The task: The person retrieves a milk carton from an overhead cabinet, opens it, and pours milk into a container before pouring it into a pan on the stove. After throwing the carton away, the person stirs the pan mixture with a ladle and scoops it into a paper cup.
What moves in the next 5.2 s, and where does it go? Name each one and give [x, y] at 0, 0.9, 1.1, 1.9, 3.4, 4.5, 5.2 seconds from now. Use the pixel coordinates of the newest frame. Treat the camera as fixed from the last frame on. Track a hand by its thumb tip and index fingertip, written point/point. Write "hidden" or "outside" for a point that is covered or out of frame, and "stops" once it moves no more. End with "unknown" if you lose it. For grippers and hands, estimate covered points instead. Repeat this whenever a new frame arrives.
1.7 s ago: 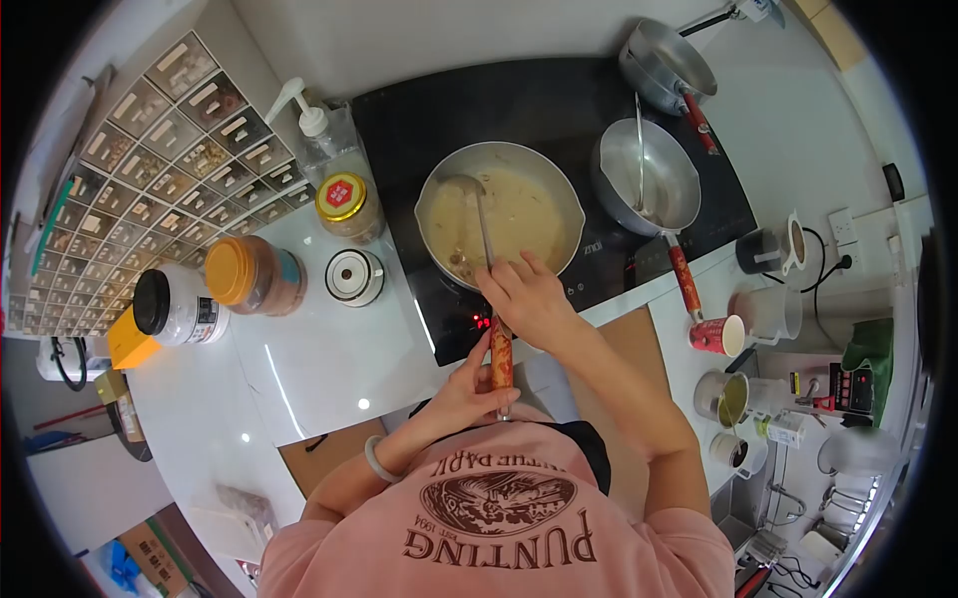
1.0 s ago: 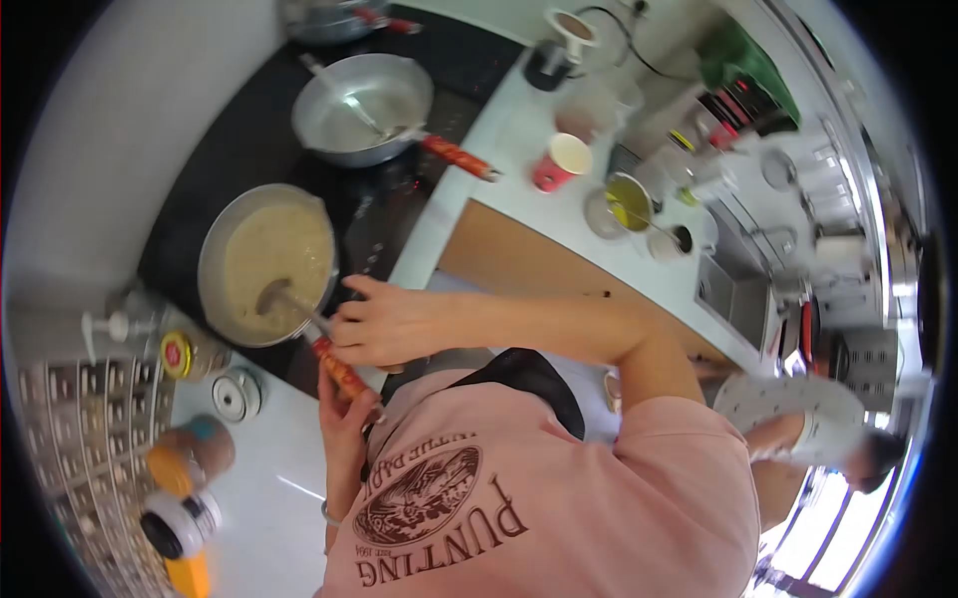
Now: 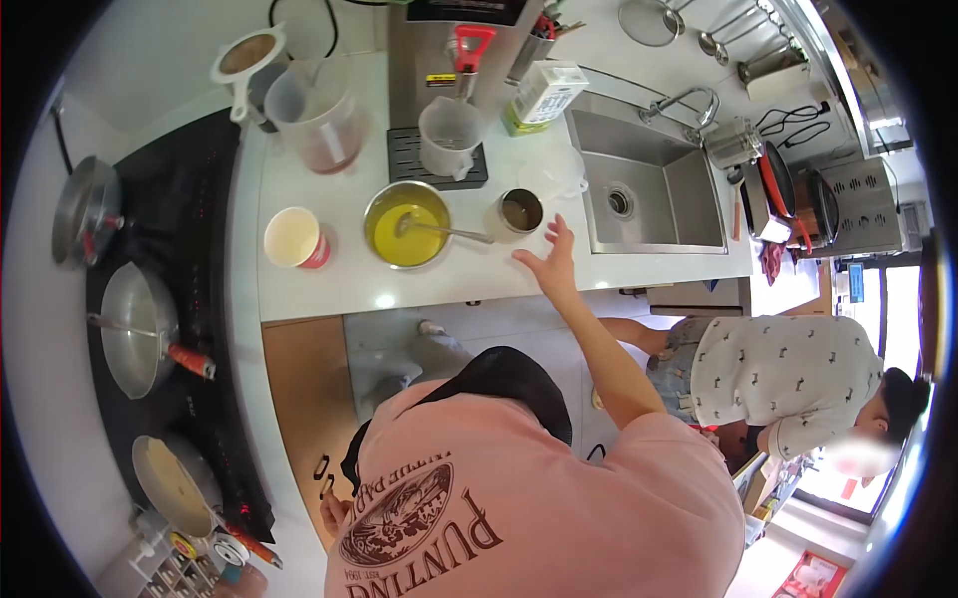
white steel-lined tumbler: [518, 214] [593, 347] [595, 411] [730, 427] [747, 460] [761, 492] [768, 461]
left hand: [324, 497]/[326, 489] [556, 393]/[574, 309] [579, 445]/[610, 373] [715, 467]/[761, 413] [735, 499]/[764, 452] [750, 504]/[801, 483] [752, 499]/[786, 454]
right hand: [512, 255]/[559, 217] [581, 373]/[634, 331] [585, 448]/[649, 406] [644, 511]/[647, 511] [595, 570]/[589, 558] [574, 563]/[565, 556] [572, 559]/[566, 547]

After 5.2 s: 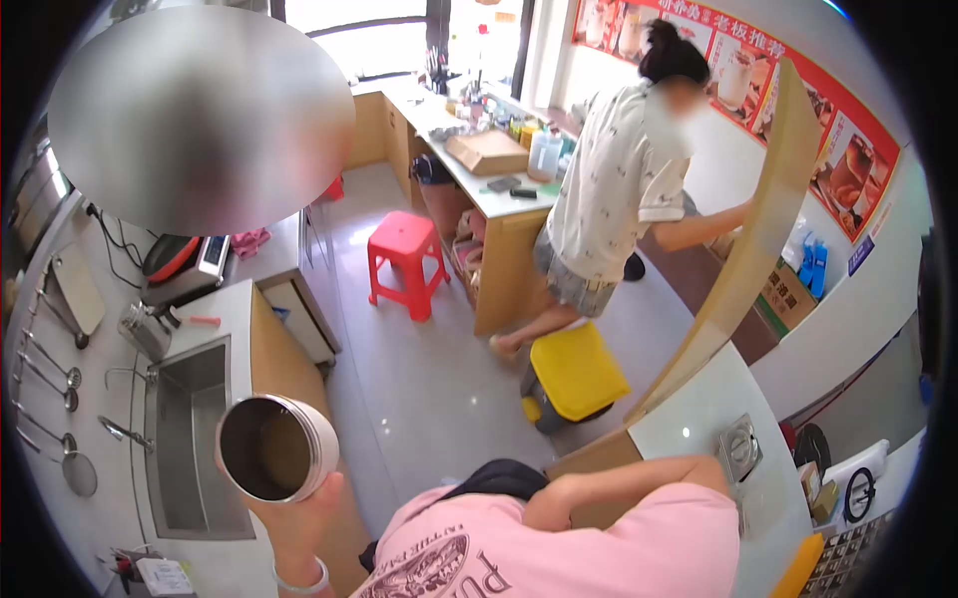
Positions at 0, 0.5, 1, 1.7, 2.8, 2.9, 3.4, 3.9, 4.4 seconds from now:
white steel-lined tumbler: [278, 447] [273, 432] [267, 430] [197, 448] [145, 437] [142, 419] [160, 277] [188, 179] [263, 234]
left hand: [332, 474]/[251, 429] [322, 454]/[252, 422] [297, 434]/[233, 403] [206, 571]/[152, 478] [190, 520]/[114, 445] [187, 503]/[110, 425] [194, 322]/[130, 272] [140, 238]/[167, 186] [280, 246]/[253, 228]
right hand: [554, 544]/[542, 544] [558, 523]/[560, 515] [541, 510]/[536, 509] [537, 505]/[535, 503] [532, 506]/[530, 501] [530, 502]/[527, 497] [499, 472]/[500, 468] [413, 412]/[423, 414] [362, 360]/[377, 367]

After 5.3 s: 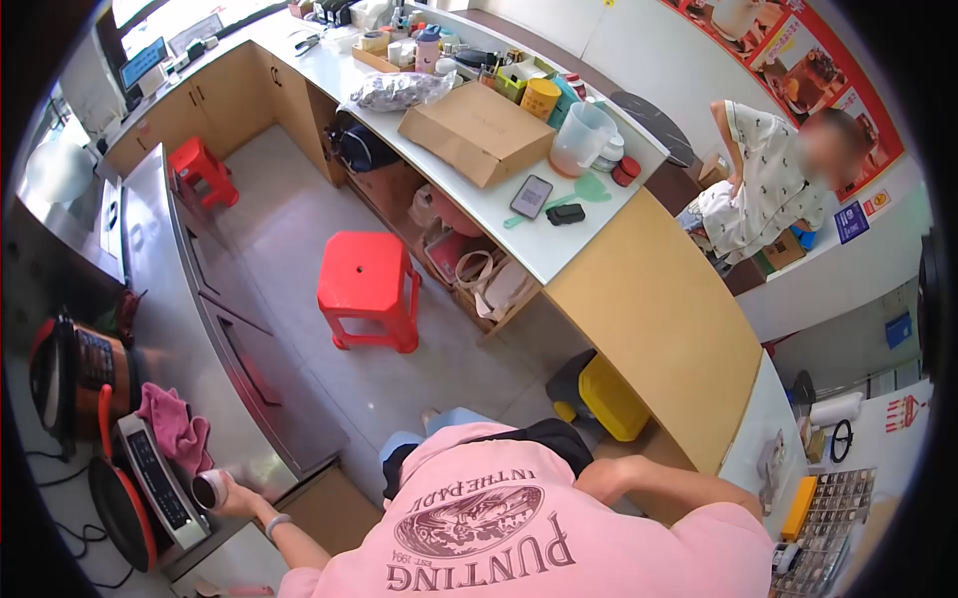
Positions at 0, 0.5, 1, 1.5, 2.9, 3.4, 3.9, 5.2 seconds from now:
left hand: [220, 470]/[206, 494] [369, 395]/[350, 390] [371, 346]/[363, 336] [489, 382]/[487, 370] outside outside outside outside
right hand: [587, 517]/[583, 508] [569, 465]/[557, 469] [521, 412]/[514, 400] [588, 596]/[560, 592] outside outside outside outside

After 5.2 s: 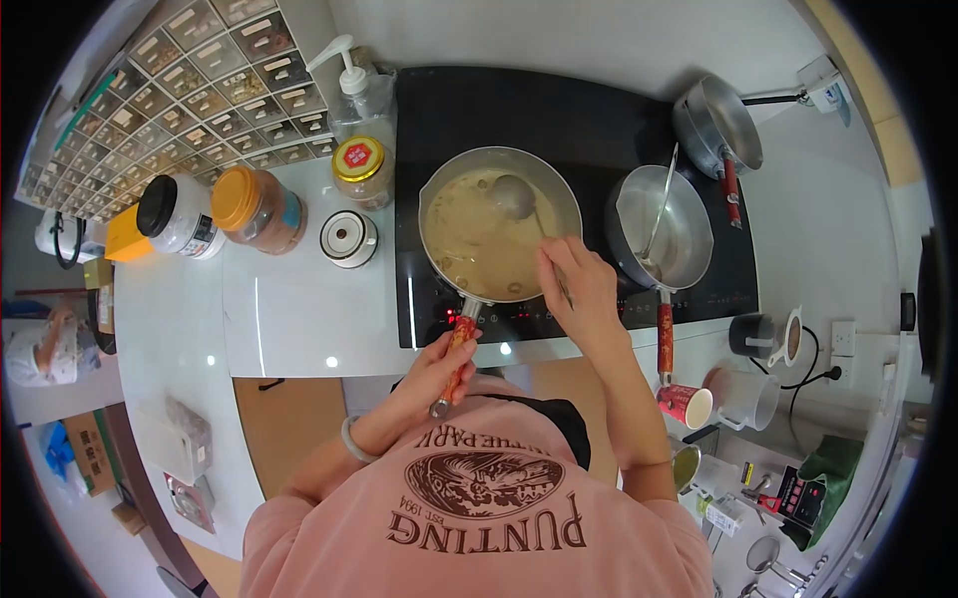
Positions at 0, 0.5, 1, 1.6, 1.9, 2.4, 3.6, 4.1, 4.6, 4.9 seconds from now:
steel ladle: [537, 224] [483, 240] [536, 319] [535, 218] [571, 252] [543, 279] [511, 262] [546, 249] [551, 264] [533, 289]
left hand: [472, 342]/[482, 336] [471, 342]/[480, 335] [475, 352]/[480, 337] [470, 364]/[475, 344] [464, 357]/[472, 344] [327, 323]/[301, 307] unknown
right hand: [543, 260]/[545, 249] [511, 301]/[496, 279] [582, 380]/[557, 362] [571, 269]/[549, 249] [594, 287]/[585, 271] [583, 264]/[571, 268] [555, 255]/[549, 252] [568, 272]/[556, 254] [575, 305]/[570, 290] [576, 279]/[564, 281]

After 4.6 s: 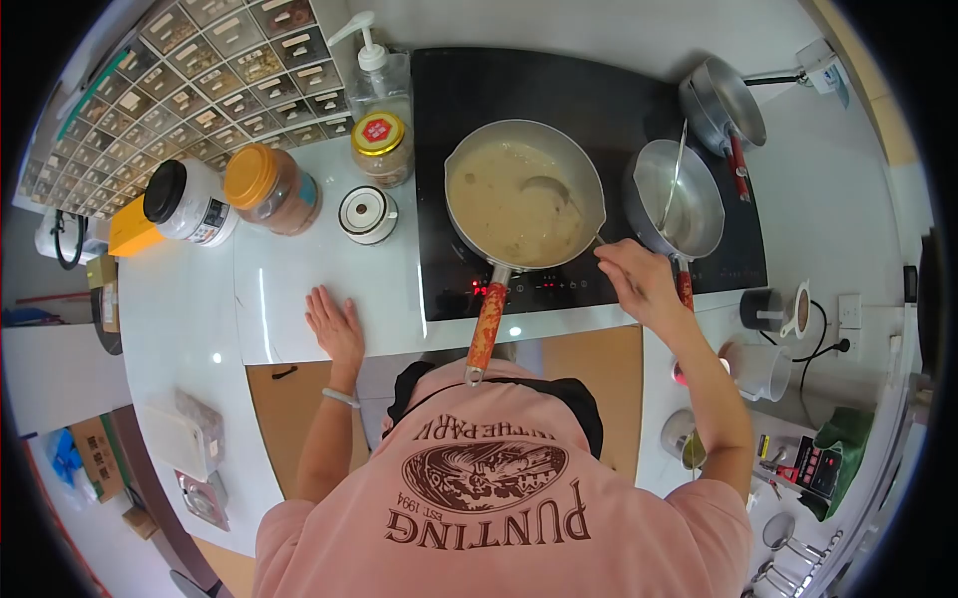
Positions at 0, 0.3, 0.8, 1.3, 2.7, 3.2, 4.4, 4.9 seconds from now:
steel ladle: [584, 224] [565, 252] [556, 184] [595, 236] [545, 187] [577, 202] [561, 240] [600, 211]
right hand: [606, 266]/[601, 252] [605, 242]/[592, 246] [580, 232]/[565, 211] [616, 268]/[615, 250] [569, 201]/[564, 200] [620, 219]/[610, 212] [605, 230]/[591, 233] [614, 228]/[612, 215]

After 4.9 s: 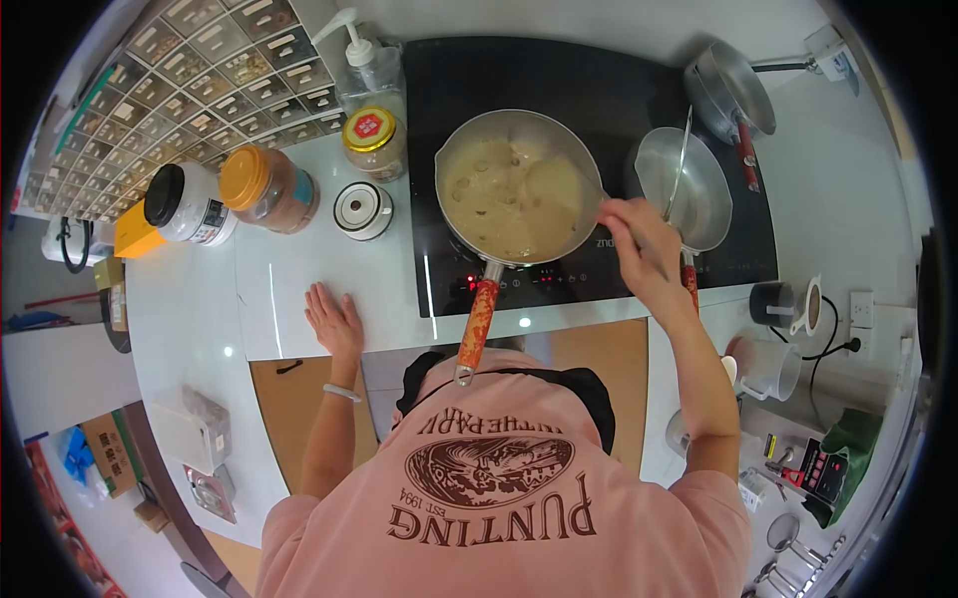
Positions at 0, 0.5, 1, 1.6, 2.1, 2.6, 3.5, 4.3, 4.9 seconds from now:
steel ladle: [593, 205] [535, 180] [545, 205] [552, 175] [599, 223] [555, 219] [536, 177] [589, 181] [587, 211]
right hand: [607, 222]/[605, 208] [543, 220]/[544, 203] [583, 212]/[572, 207] [579, 233]/[561, 207] [619, 271]/[618, 250] [605, 224]/[590, 223] [550, 226]/[548, 206] [614, 219]/[610, 206] [607, 261]/[595, 240]

